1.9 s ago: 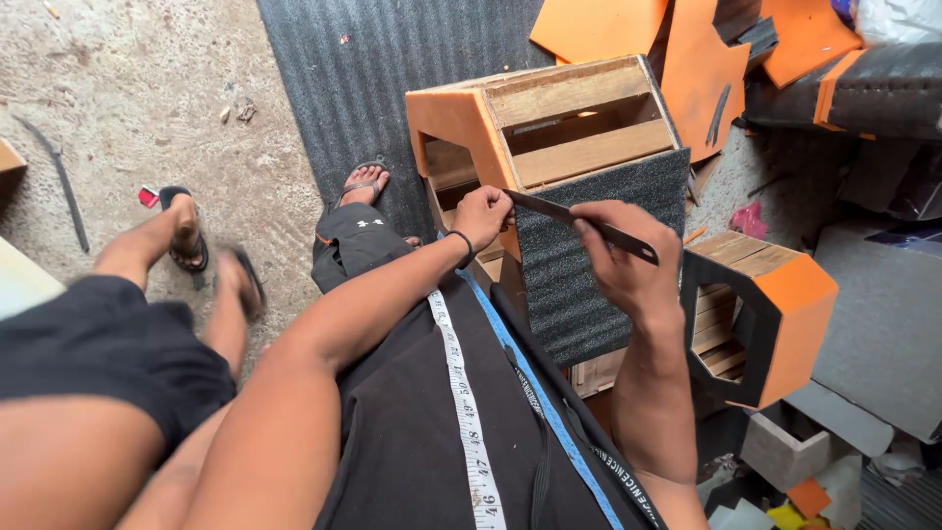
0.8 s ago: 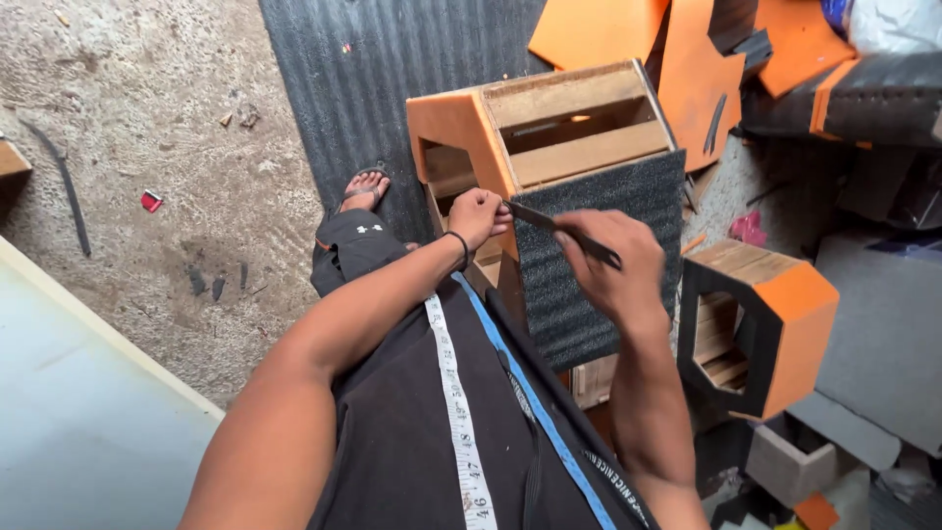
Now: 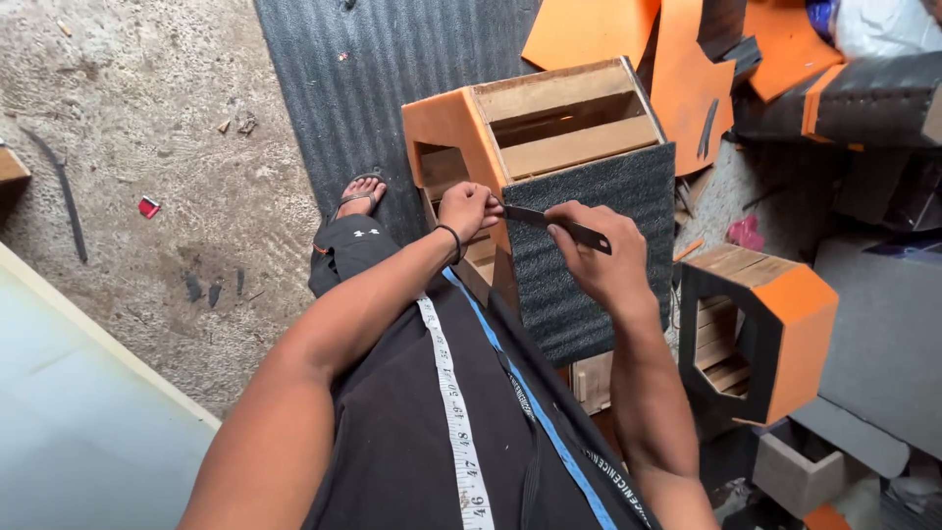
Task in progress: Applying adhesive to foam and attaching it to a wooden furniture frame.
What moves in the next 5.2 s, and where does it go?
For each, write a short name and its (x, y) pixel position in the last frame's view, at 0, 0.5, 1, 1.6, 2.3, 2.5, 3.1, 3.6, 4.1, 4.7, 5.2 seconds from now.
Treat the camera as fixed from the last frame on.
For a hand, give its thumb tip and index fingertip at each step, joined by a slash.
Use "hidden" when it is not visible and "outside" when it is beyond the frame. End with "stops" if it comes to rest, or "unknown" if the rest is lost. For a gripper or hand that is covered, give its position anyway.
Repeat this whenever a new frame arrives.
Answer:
long flat metal blade: (555, 225) (564, 237) (566, 250) (551, 278) (648, 343) (644, 326) (566, 294) (541, 283) (551, 296) (552, 298) (550, 310)
left hand: (488, 188)/(493, 196) (484, 186)/(489, 196) (481, 184)/(485, 193) (465, 185)/(471, 194) (525, 259)/(506, 260) (519, 250)/(506, 246) (521, 254)/(517, 248) (520, 247)/(517, 246) (516, 250)/(517, 260) (515, 249)/(515, 257) (502, 245)/(511, 263)
right hand: (553, 229)/(554, 214) (558, 235)/(560, 223) (562, 249)/(563, 239) (547, 278)/(545, 267) (676, 361)/(679, 350) (663, 335)/(667, 325) (563, 301)/(557, 291) (537, 289)/(534, 282) (550, 296)/(551, 291) (555, 298)/(555, 289) (553, 305)/(552, 298)

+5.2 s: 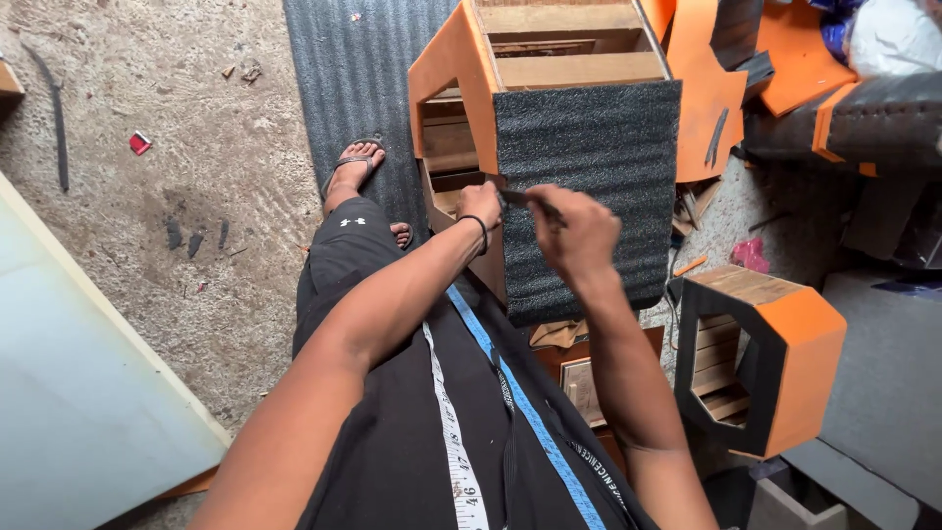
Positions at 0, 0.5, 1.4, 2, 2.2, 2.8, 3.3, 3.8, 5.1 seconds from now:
long flat metal blade: (530, 203) (561, 227) (573, 258) (579, 288) (569, 294) (577, 314) (567, 316) (582, 340) (554, 357)
thin black foam strip: hidden (496, 209) (482, 208) (485, 226) (485, 227) (477, 238) (474, 244) (473, 255) (501, 251)
left hand: (491, 181)/(499, 202) (473, 186)/(485, 201) (461, 184)/(470, 198) (453, 186)/(464, 200) (453, 180)/(463, 194) (440, 179)/(451, 196) (435, 181)/(448, 198) (426, 183)/(434, 200) (521, 309)/(501, 310)
right hand: (533, 196)/(532, 189) (561, 219)/(560, 209) (572, 256)/(570, 246) (572, 290)/(571, 280) (571, 297)/(570, 284) (580, 312)/(578, 299) (567, 320)/(567, 309) (579, 342)/(579, 332) (560, 347)/(558, 342)

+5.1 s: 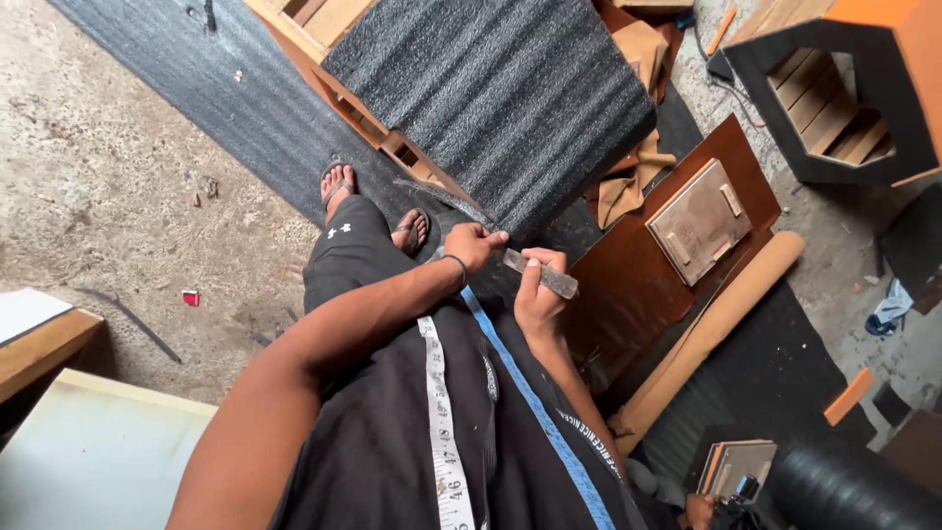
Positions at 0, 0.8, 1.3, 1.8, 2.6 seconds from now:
long flat metal blade: (536, 271) (588, 283) (622, 316) (611, 315) (731, 225)
thin black foam strip: (449, 200) (465, 245) (289, 224) (328, 132) hidden
left hand: (505, 236)/(490, 249) (461, 233)/(445, 236) (345, 173)/(358, 190) (252, 141)/(255, 150) outside
right hand: (535, 259)/(531, 255) (597, 271)/(591, 267) (636, 305)/(638, 298) (623, 303)/(626, 295) (739, 233)/(746, 226)

